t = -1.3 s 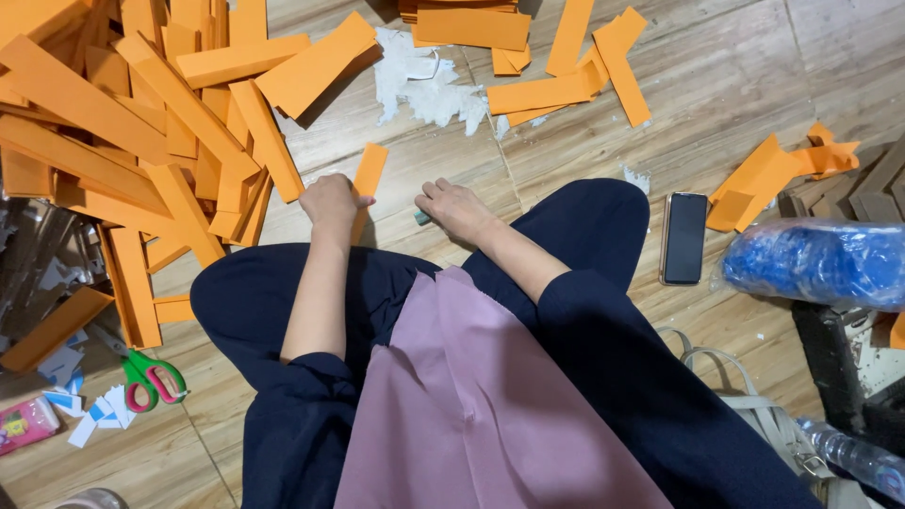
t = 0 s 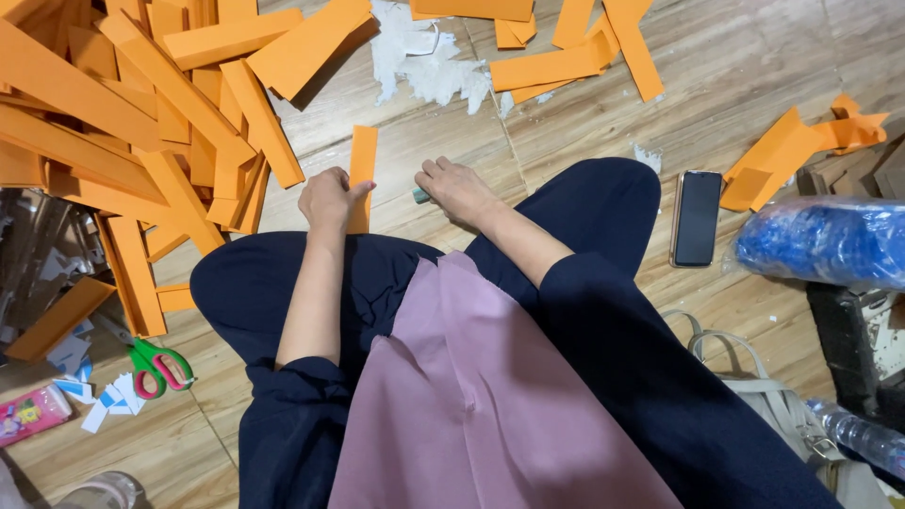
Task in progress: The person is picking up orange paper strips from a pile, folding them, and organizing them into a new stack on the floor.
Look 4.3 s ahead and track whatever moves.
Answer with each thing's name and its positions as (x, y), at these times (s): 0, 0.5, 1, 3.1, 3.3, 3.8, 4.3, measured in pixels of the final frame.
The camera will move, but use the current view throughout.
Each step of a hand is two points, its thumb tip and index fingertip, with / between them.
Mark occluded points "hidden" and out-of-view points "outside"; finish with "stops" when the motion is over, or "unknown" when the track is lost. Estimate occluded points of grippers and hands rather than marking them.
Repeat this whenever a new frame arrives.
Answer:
folded orange paper strip: (362, 178) (363, 178) (363, 178) (364, 177) (365, 177) (374, 185) (376, 150)
small teal rectangular tool: (430, 192) (430, 192) (430, 192) (430, 192) (430, 192) (430, 210) (492, 120)
left hand: (374, 187)/(350, 194) (374, 187)/(351, 193) (372, 185)/(349, 193) (373, 185)/(352, 192) (375, 181)/(352, 191) (371, 183)/(366, 199) (367, 164)/(370, 155)

